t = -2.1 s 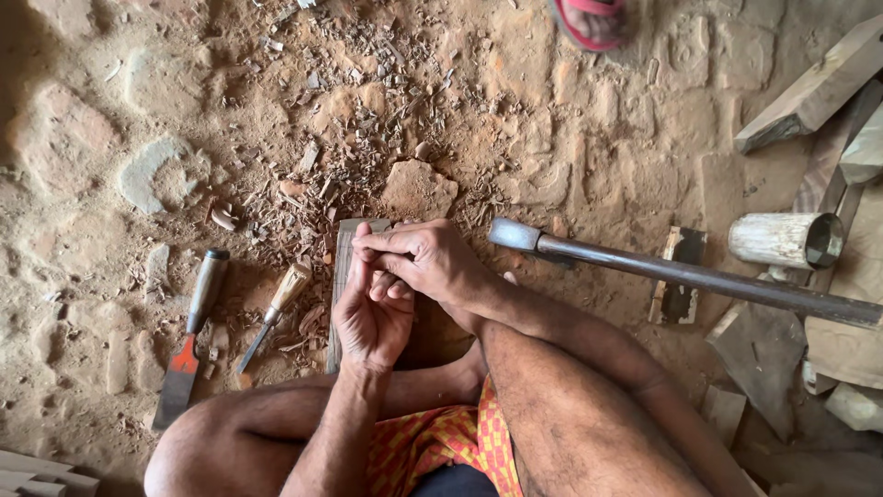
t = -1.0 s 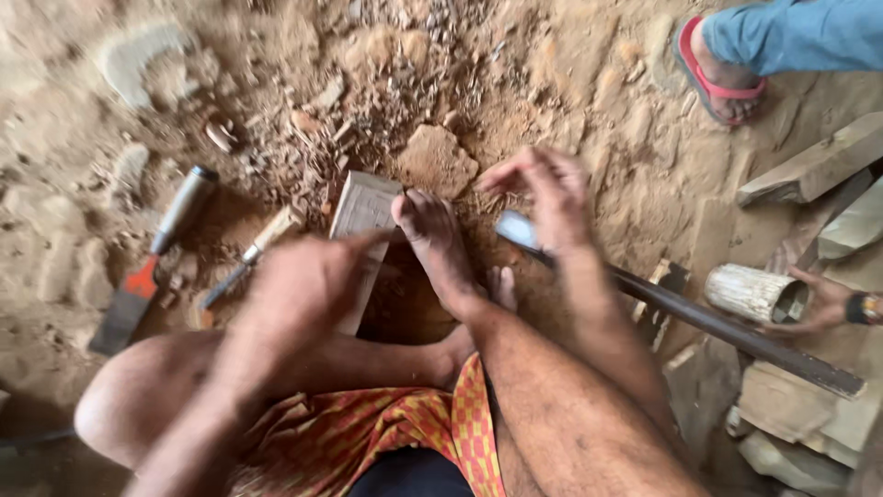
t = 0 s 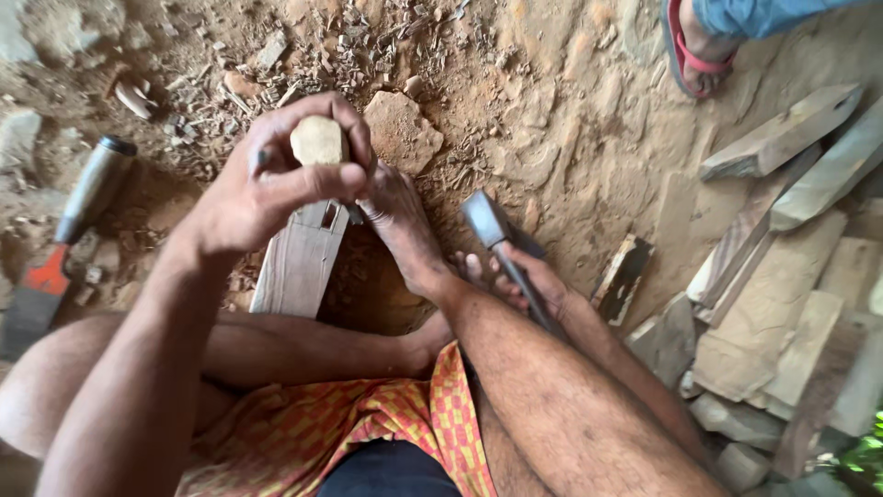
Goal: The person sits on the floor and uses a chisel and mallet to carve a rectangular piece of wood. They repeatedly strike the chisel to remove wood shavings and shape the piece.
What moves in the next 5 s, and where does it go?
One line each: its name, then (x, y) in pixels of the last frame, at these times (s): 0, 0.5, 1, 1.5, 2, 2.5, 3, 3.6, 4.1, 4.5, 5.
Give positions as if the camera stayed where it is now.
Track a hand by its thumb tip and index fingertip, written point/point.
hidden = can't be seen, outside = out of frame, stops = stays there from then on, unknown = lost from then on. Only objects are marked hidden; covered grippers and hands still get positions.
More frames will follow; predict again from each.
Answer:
narrow chisel with wooden handle: (319, 149) (282, 146) (309, 142) (362, 166) (371, 155) (406, 124) (343, 274) (374, 102) (365, 148) (325, 130) (397, 174)
iron-headed adze hammer with long dark handle: (519, 276) (511, 268) (509, 264) (504, 256) (671, 159) (746, 164) (505, 159) (627, 223) (636, 276) (656, 290) (693, 215)
left hand: (354, 176)/(359, 163) (303, 99)/(293, 82) (384, 147)/(348, 147) (423, 187)/(392, 180) (411, 163)/(389, 169) (422, 145)/(421, 162) (398, 259)/(385, 246) (399, 105)/(387, 120) (403, 172)/(379, 177) (386, 142)/(358, 158) (440, 183)/(412, 180)
right hand: (351, 186)/(347, 183) (355, 182)/(366, 170) (359, 184)/(354, 162) (363, 197)/(361, 179) (349, 187)/(364, 164) (346, 221)/(361, 200) (462, 198)/(479, 188) (545, 177)/(575, 172) (544, 194)/(573, 188) (565, 246)/(572, 224) (574, 198)/(595, 168)

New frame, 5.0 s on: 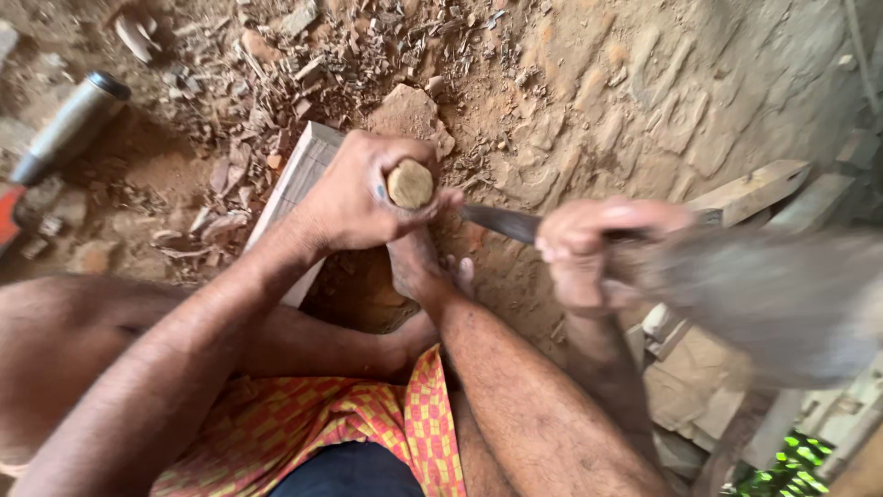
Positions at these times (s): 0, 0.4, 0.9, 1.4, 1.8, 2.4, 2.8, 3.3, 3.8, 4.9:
narrow chisel with wooden handle: (410, 184) (393, 189) (418, 157) (350, 239) (393, 73) (409, 152) (407, 141) (404, 127) hidden (401, 162)
iron-headed adze hammer with long dark handle: (676, 269) (506, 208) (725, 246) (585, 277) (632, 244) (654, 296) (656, 298) (651, 277) (499, 194) (587, 233)
left hand: (448, 198)/(419, 190) (425, 205)/(420, 180) (435, 183)/(438, 162) (397, 214)/(387, 189) (420, 104)/(410, 126) (455, 178)/(424, 167) (449, 162)/(419, 159) (448, 146)/(435, 146) (427, 175)/(445, 156) (422, 190)/(410, 186)
right hand: (589, 242)/(614, 216) (444, 228)/(460, 185) (417, 226)/(424, 201) (416, 187)/(421, 206) (537, 203)/(569, 206) (581, 258)/(606, 247) (585, 261)/(610, 252) (567, 254)/(591, 239) (465, 233)/(484, 201) (505, 227)/(511, 207)

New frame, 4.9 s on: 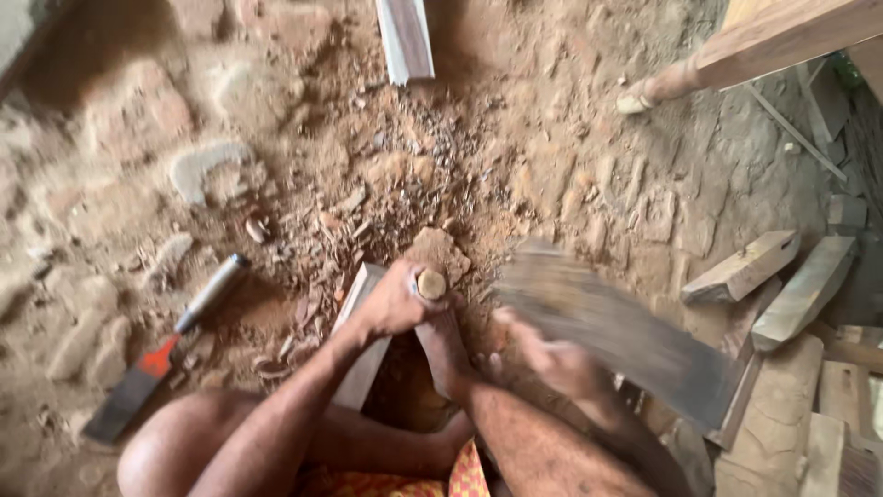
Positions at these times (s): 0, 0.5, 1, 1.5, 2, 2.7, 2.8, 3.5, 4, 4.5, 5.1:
narrow chisel with wooden handle: (430, 284) (429, 283) (397, 338) (425, 209) (436, 270) (441, 259) (442, 258) (473, 265) (463, 265) (452, 294) (453, 286)
iron-headed adze hammer with long dark handle: (586, 320) (524, 305) (579, 329) (567, 335) (558, 350) (610, 377) (610, 376) (623, 372) (654, 327) (531, 285) (505, 276)
left hand: (449, 304)/(440, 302) (461, 297)/(449, 276) (430, 304)/(418, 323) (441, 207)/(436, 232) (480, 281)/(459, 249) (479, 273)/(448, 272) (479, 272)/(449, 271) (496, 274)/(480, 259) (484, 280)/(473, 275) (469, 308)/(467, 299) (454, 299)/(473, 276)
right hand: (519, 324)/(521, 307) (487, 330)/(480, 300) (517, 300)/(538, 301) (503, 304)/(526, 305) (493, 322)/(520, 316) (546, 348)/(570, 341) (546, 346)/(571, 338) (553, 347)/(578, 334) (661, 337)/(667, 311) (464, 321)/(481, 304) (405, 342)/(408, 316)

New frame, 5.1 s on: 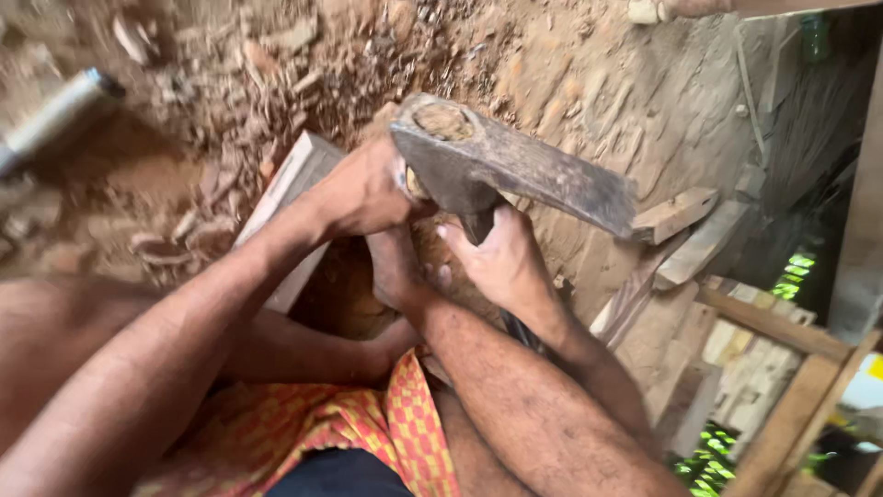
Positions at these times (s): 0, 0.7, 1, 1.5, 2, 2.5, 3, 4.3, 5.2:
narrow chisel with wooden handle: (415, 181) (332, 287) (379, 239) (352, 73) (73, 252) (170, 168) (420, 172) (434, 161) (421, 173)
iron-headed adze hammer with long dark handle: (483, 179) (608, 259) (615, 277) (593, 296) (575, 288) (573, 302) (600, 317) (665, 263) (694, 245)
left hand: (415, 197)/(442, 173) (382, 248)/(362, 251) (446, 192)/(446, 176) (388, 108)/(355, 66) (197, 176)/(218, 149) (343, 161)/(316, 118) (450, 194)/(422, 183) (453, 185)/(440, 181) (421, 190)/(440, 182)
right hand: (350, 239)/(357, 208) (544, 212)/(568, 219) (542, 217)/(569, 225) (516, 227)/(552, 232) (511, 235)/(547, 236) (511, 241)/(545, 246) (540, 263)/(567, 266) (359, 238)/(368, 222) (362, 244)/(367, 215)

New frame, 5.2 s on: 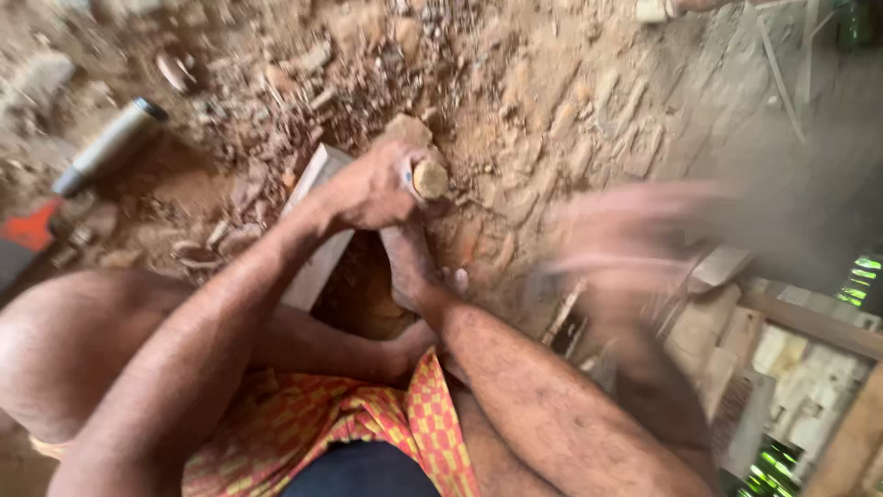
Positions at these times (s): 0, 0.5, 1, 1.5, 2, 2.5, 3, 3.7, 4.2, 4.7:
narrow chisel with wooden handle: (429, 179) (414, 189) (396, 183) (398, 170) (417, 95) (399, 131) (194, 214) (407, 166) (436, 159) (449, 169)
iron-headed adze hammer with long dark handle: (704, 235) (698, 241) (488, 219) (540, 265) (571, 245) (555, 267) (550, 282) (570, 314) (590, 326) (591, 329)
left hand: (429, 195)/(448, 187) (427, 219)/(429, 205) (426, 208)/(430, 194) (433, 166)/(409, 194) (443, 97)/(430, 116) (423, 108)/(416, 103) (323, 174)/(324, 132) (453, 192)/(427, 170) (467, 172)/(446, 160) (475, 175)/(462, 161)
right hand: (374, 249)/(378, 220) (377, 246)/(381, 212) (445, 249)/(454, 221) (361, 227)/(367, 227) (520, 205)/(543, 207) (505, 230)/(531, 227) (502, 239)/(532, 237) (518, 256)/(547, 259) (533, 272)/(560, 274) (531, 268)/(560, 271)

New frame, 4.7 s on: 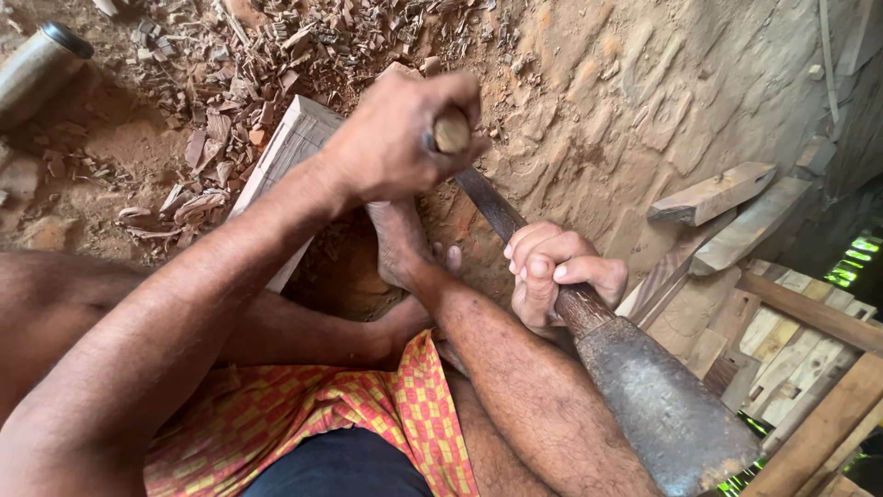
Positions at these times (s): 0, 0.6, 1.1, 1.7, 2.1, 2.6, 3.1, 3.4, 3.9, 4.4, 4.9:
narrow chisel with wooden handle: (450, 133) (418, 117) (421, 150) (411, 176) (422, 160) (330, 263) (394, 35) (317, 108) (435, 130) (440, 120) (415, 109)
iron-headed adze hammer with long dark handle: (600, 335) (690, 270) (541, 186) (491, 173) (747, 278) (611, 256) (653, 247) (635, 295) (621, 315) (627, 321) (631, 205)
left hand: (481, 142)/(466, 123) (458, 149)/(429, 139) (443, 177)/(442, 154) (427, 203)/(423, 163) (430, 192)/(432, 151) (365, 292)/(365, 272) (425, 68)/(421, 74) (345, 99)/(333, 93) (476, 149)/(452, 132) (479, 139)/(459, 120) (437, 133)/(431, 92)
right hand: (538, 260)/(570, 266) (611, 219)/(619, 212) (475, 221)/(481, 215) (455, 227)/(462, 217) (372, 229)/(381, 216) (507, 221)/(524, 235) (571, 191)/(602, 199) (563, 237)/(597, 241) (560, 261)/(591, 258) (565, 274)/(592, 268) (632, 177)/(627, 177)

